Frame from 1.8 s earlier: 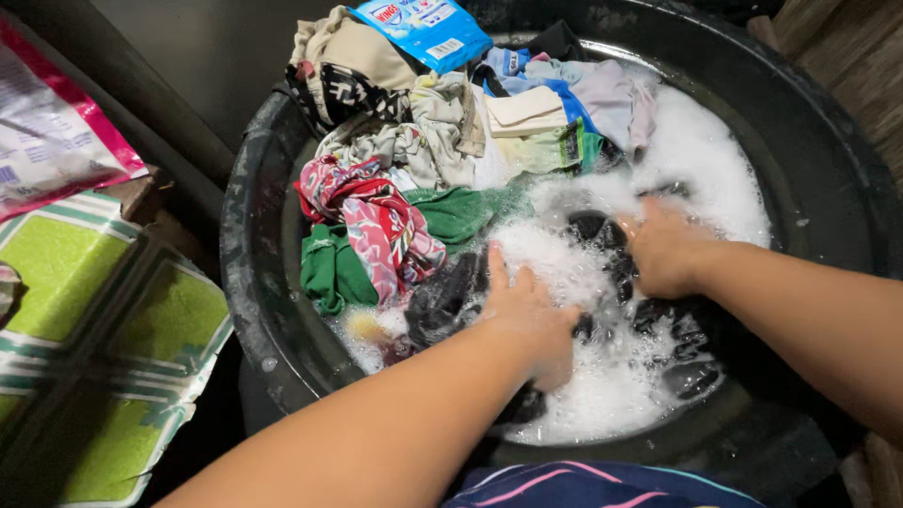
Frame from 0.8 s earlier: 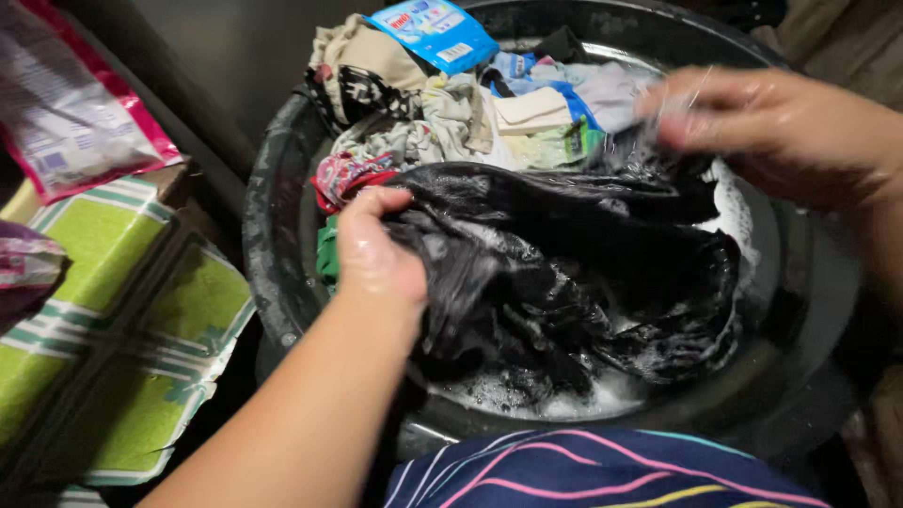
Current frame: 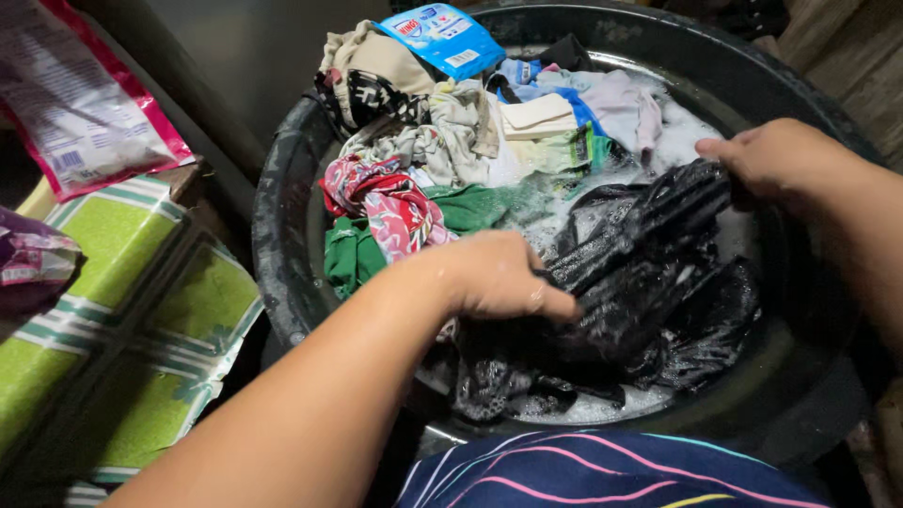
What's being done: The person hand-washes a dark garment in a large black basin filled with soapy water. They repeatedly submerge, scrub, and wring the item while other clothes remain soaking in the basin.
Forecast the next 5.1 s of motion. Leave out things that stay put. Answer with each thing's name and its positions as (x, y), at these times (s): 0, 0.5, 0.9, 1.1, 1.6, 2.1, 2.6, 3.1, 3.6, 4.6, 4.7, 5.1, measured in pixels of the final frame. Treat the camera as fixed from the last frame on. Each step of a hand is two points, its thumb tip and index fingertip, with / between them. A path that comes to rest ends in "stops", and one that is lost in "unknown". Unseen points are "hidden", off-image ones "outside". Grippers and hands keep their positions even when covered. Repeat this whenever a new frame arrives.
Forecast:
wet black garment: (621, 296) (620, 293) (612, 308) (605, 313) (618, 310) (616, 317) (601, 314) (601, 262) (598, 256) (591, 265) (608, 266) (597, 251)
left hand: (571, 319)/(528, 298) (592, 179)/(602, 191) (554, 180)/(596, 189) (575, 191)/(592, 218) (605, 306)/(569, 271) (615, 292)/(586, 285) (575, 183)/(612, 201) (586, 173)/(618, 197) (551, 151)/(607, 158) (485, 166)/(459, 175) (505, 175)/(473, 167) (585, 202)/(572, 212)
right hand: (703, 142)/(726, 157) (697, 239)/(667, 180) (506, 204)/(530, 209) (563, 176)/(585, 174) (590, 250)/(596, 209) (618, 232)/(607, 205) (535, 169)/(555, 180) (672, 292)/(653, 237) (590, 171)/(577, 122) (729, 156)/(767, 102) (721, 177)/(761, 132) (631, 314)/(652, 278)

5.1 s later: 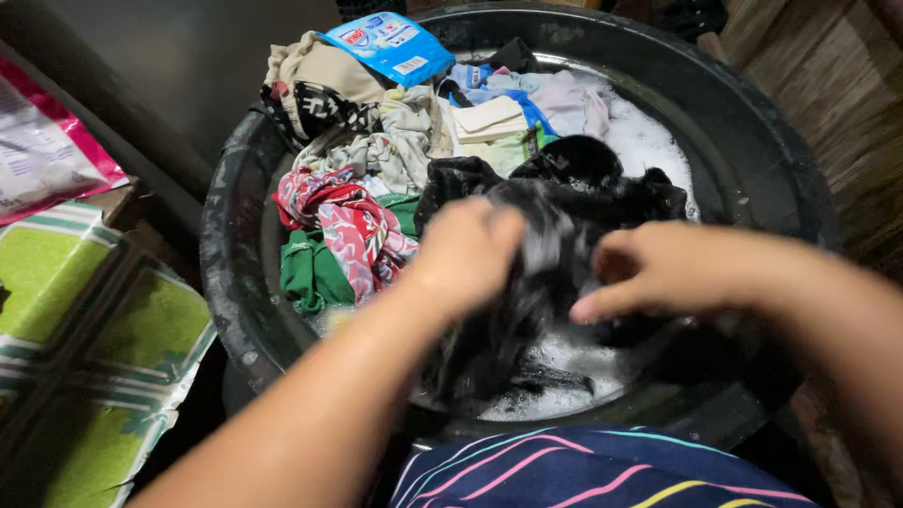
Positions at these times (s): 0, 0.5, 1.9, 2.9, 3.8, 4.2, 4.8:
wet black garment: (543, 254) (509, 261) (542, 278) (530, 294) (531, 295) (555, 227) (599, 283)
left hand: (528, 206)/(518, 217) (385, 125)/(426, 140) (487, 162)/(489, 161) (521, 278)/(489, 203) (508, 256)/(477, 215) (465, 141)/(484, 151) (593, 206)/(576, 230)
right hand: (582, 313)/(602, 275) (615, 251)/(579, 222) (664, 277)/(683, 258) (570, 274)/(568, 199) (579, 261)/(588, 220) (678, 62)/(618, 85) (623, 133)/(653, 140)

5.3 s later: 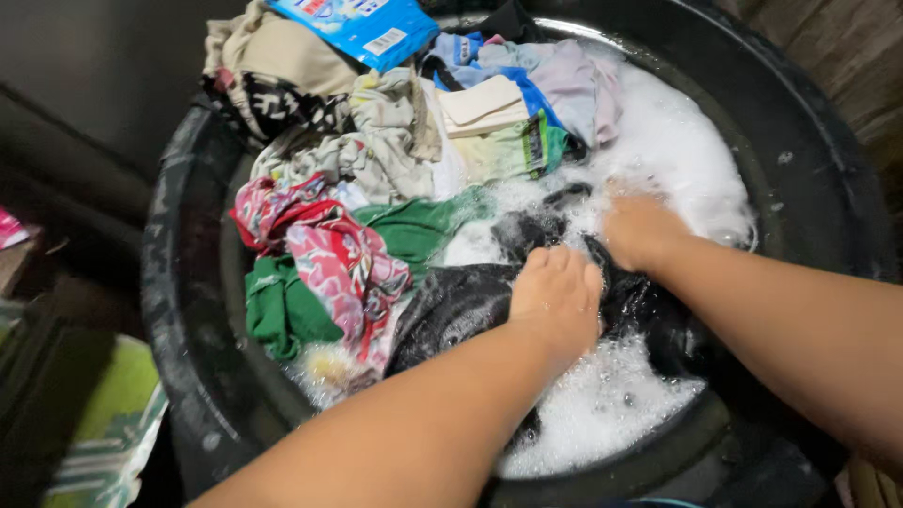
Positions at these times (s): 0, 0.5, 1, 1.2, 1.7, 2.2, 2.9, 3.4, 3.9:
wet black garment: (607, 296) (568, 312) (566, 352) (598, 324) (519, 293) (551, 295) (515, 315) (549, 314) (454, 299)
left hand: (592, 319)/(581, 278) (578, 223)/(579, 235) (532, 188)/(595, 208) (602, 229)/(591, 270) (469, 177)/(467, 200) (373, 208)/(397, 225) (441, 242)/(409, 195) (565, 185)/(550, 187) (416, 34)/(449, 76)
right hand: (621, 237)/(619, 231) (602, 219)/(609, 211) (507, 203)/(522, 211) (575, 163)/(586, 179) (604, 323)/(623, 287) (731, 160)/(707, 181) (599, 316)/(629, 269) (682, 216)/(655, 211) (608, 275)/(630, 230)

